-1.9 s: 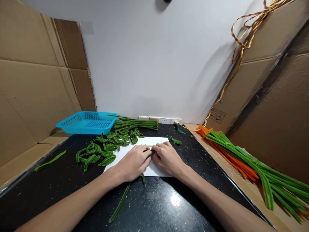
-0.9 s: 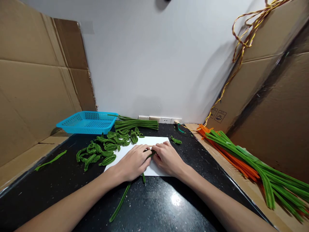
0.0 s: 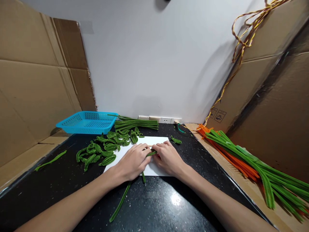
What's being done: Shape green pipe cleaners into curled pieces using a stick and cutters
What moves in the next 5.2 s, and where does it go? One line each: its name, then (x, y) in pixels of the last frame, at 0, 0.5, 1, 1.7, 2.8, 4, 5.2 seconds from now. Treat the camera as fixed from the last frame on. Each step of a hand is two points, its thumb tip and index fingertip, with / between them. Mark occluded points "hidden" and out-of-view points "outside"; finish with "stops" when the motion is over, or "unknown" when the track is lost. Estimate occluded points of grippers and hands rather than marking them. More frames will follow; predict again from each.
green pipe cleaner: (152, 153) (154, 152) (151, 146) (151, 148) (150, 148) (148, 153) (147, 154)
right hand: (155, 154)/(155, 156) (156, 154)/(155, 156) (157, 146)/(152, 141) (154, 147)/(153, 150) (153, 149)/(150, 150) (152, 152)/(152, 156) (152, 154)/(153, 158)

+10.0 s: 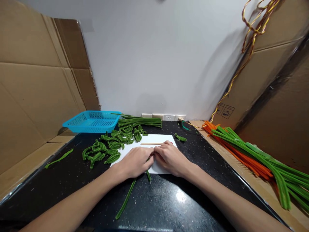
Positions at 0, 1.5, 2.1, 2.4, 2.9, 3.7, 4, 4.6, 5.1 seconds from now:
green pipe cleaner: (152, 154) (153, 144) stops
left hand: (153, 157)/(153, 159) (153, 147)/(153, 150) (153, 147)/(154, 149) (153, 147)/(153, 149) (153, 148)/(153, 145) (153, 146)/(155, 146) (153, 147)/(155, 148) (153, 147)/(154, 146) (153, 148)/(156, 148)
right hand: (155, 154)/(158, 159) (157, 139)/(158, 146) (158, 138)/(158, 146) (157, 140)/(156, 141) (156, 142)/(156, 143) (156, 143)/(158, 142) (156, 142)/(158, 141) (156, 140)/(157, 146) (157, 140)/(157, 147)

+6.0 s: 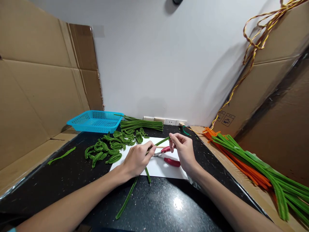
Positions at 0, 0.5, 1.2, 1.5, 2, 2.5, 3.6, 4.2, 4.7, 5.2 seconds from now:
green pipe cleaner: (157, 144) (159, 145) (159, 147) (160, 149) (160, 149) (159, 149) (158, 152) stops
left hand: (155, 147)/(153, 153) (156, 149)/(152, 154) (159, 154)/(154, 154) (158, 156)/(156, 152) (158, 155)/(155, 155) (159, 155)/(159, 151) (156, 159)/(155, 160) (156, 160)/(152, 163) stops
right hand: (170, 133)/(171, 144) (176, 131)/(177, 140) (176, 131)/(178, 141) (175, 131)/(177, 142) (173, 132)/(176, 145) (172, 132)/(175, 146) (166, 137)/(170, 151) (166, 137)/(170, 152) (165, 139)/(170, 153) (163, 140)/(168, 154)

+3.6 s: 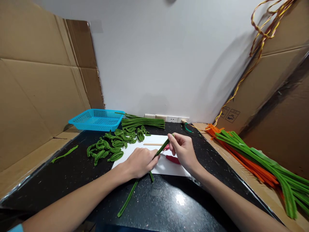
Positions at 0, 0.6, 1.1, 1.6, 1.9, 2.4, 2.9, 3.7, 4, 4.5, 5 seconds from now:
left hand: (158, 157)/(157, 157) (158, 158)/(154, 160) stops
right hand: (168, 134)/(173, 149) (168, 135)/(172, 149) (167, 136)/(172, 150) (165, 138)/(170, 151) (165, 138)/(170, 151) (164, 139)/(171, 152) (163, 140)/(171, 153) (162, 141)/(171, 154) (161, 143)/(169, 155) stops

